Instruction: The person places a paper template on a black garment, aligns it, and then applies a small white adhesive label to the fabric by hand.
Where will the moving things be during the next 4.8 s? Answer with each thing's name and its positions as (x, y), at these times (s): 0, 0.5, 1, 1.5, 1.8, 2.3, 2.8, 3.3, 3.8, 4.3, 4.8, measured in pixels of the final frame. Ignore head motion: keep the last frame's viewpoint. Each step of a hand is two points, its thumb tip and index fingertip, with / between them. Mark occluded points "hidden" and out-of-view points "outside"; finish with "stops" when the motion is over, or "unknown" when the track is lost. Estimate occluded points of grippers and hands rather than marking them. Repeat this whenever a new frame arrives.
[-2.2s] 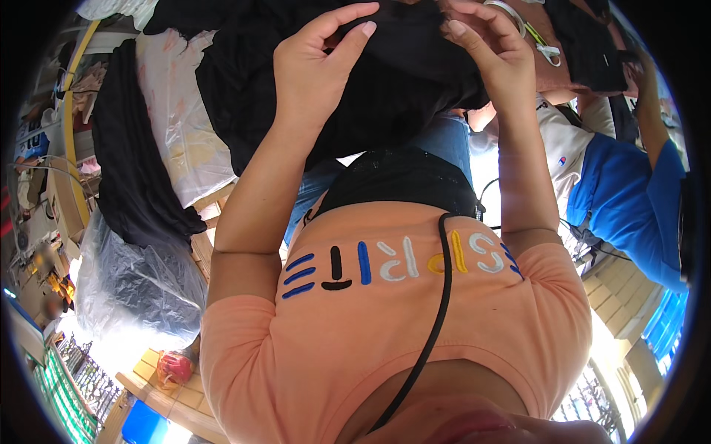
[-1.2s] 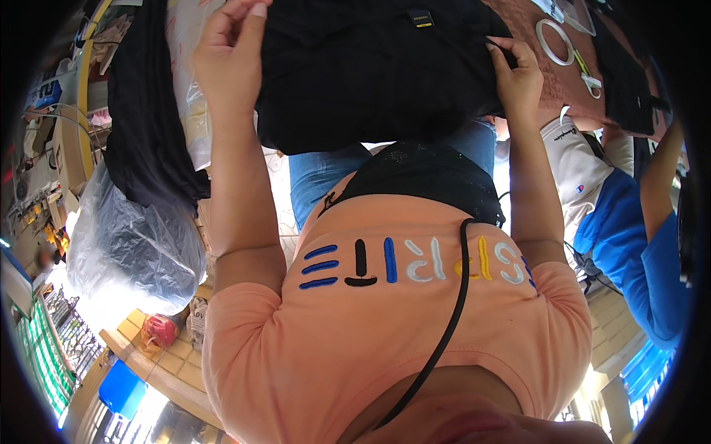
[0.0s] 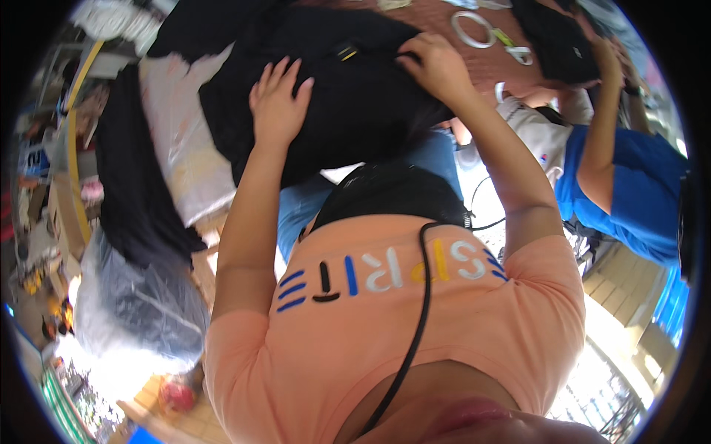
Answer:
black garment with yellow-striped neck tag: (339, 98) (332, 95) (332, 95) (332, 95) (332, 95) (332, 95) (333, 106) (324, 116) (332, 111) (331, 112) (329, 106)
right hand: (394, 61)/(397, 51) (366, 56)/outside (352, 69)/(350, 3) (360, 64)/(364, 0) (360, 63)/outside (371, 67)/(369, 10) (429, 53)/(426, 45) (405, 54)/(400, 42) (413, 40)/(416, 34) (411, 39)/(414, 35) (411, 26)/(412, 19)

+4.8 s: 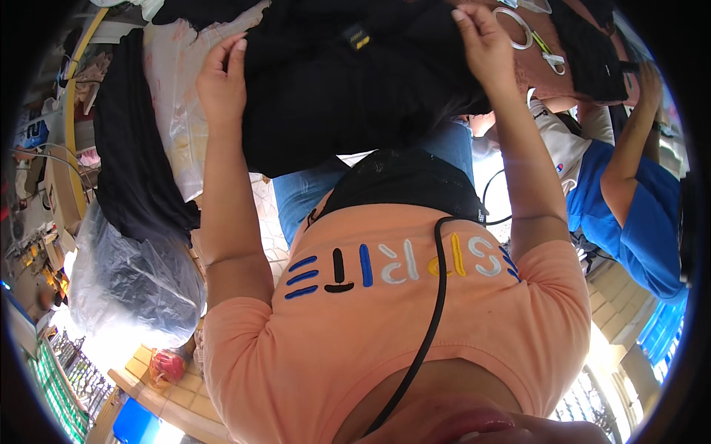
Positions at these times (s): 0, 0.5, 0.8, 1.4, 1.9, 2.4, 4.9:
left hand: (243, 43)/(241, 37) (291, 58)/(290, 47) (297, 61)/(292, 53) (228, 23)/outside unknown
right hand: (455, 18)/(456, 10) (423, 33)/(425, 27) (424, 37)/(428, 26) (587, 108)/(581, 49) unknown

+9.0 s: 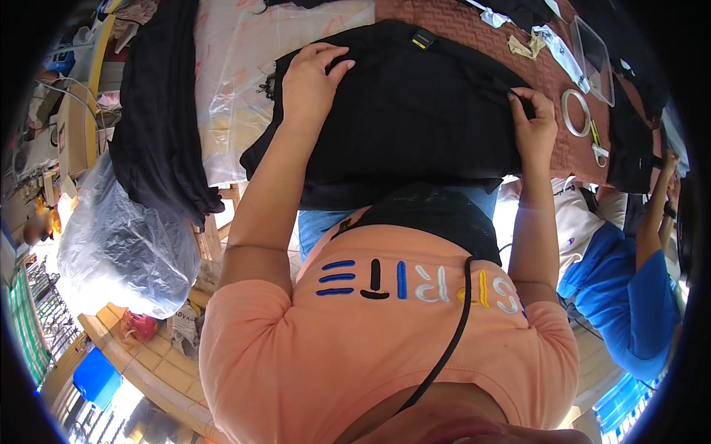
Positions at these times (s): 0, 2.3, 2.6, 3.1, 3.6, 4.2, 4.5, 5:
black garment with yellow-striped neck tag: (400, 120) (439, 167) (400, 113) (429, 97) (409, 104) (406, 105) (425, 104) (425, 104)
left hand: (350, 63)/(344, 52) outside (280, 17)/(272, 13) (388, 17)/(385, 0) (477, 77)/(482, 47) (282, 27)/(276, 26) (279, 33)/(269, 22) (331, 54)/(303, 30)

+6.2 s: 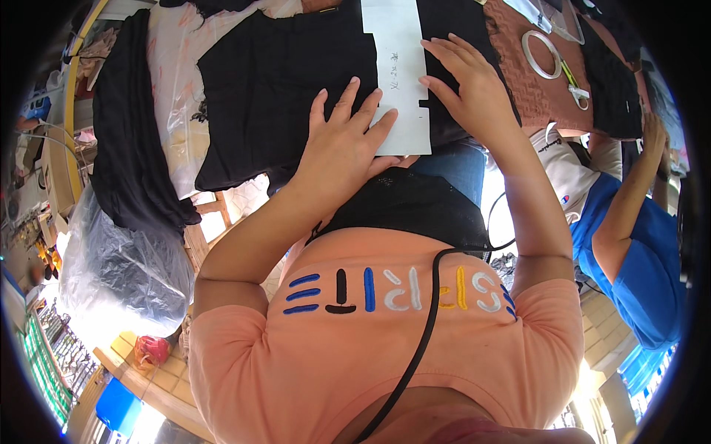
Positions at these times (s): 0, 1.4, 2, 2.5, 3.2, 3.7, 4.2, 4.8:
white notched paper template: (398, 72) (395, 60) stops
right hand: (423, 78)/(427, 46) (406, 41)/(405, 15) stops

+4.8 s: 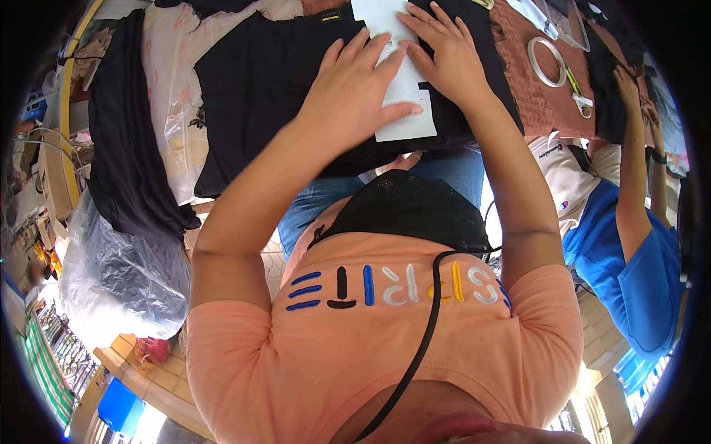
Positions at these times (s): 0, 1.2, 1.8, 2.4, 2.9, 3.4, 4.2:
white notched paper template: (397, 62) (394, 65) (384, 55) (367, 64) (384, 55) (380, 55) (390, 48)
left hand: (407, 114)/(398, 51) (387, 73)/(387, 6) (382, 85)/(391, 10) (366, 99)/(369, 22) (383, 95)/(389, 18) (382, 95)/(386, 18) (395, 79)/(398, 9)
right hand: (408, 45)/(406, 16) (431, 137)/(427, 125) (455, 98)/(461, 86) (536, 19)/(542, 17) (547, 29)/(548, 28) (555, 24)/(555, 18) (446, 78)/(445, 75)

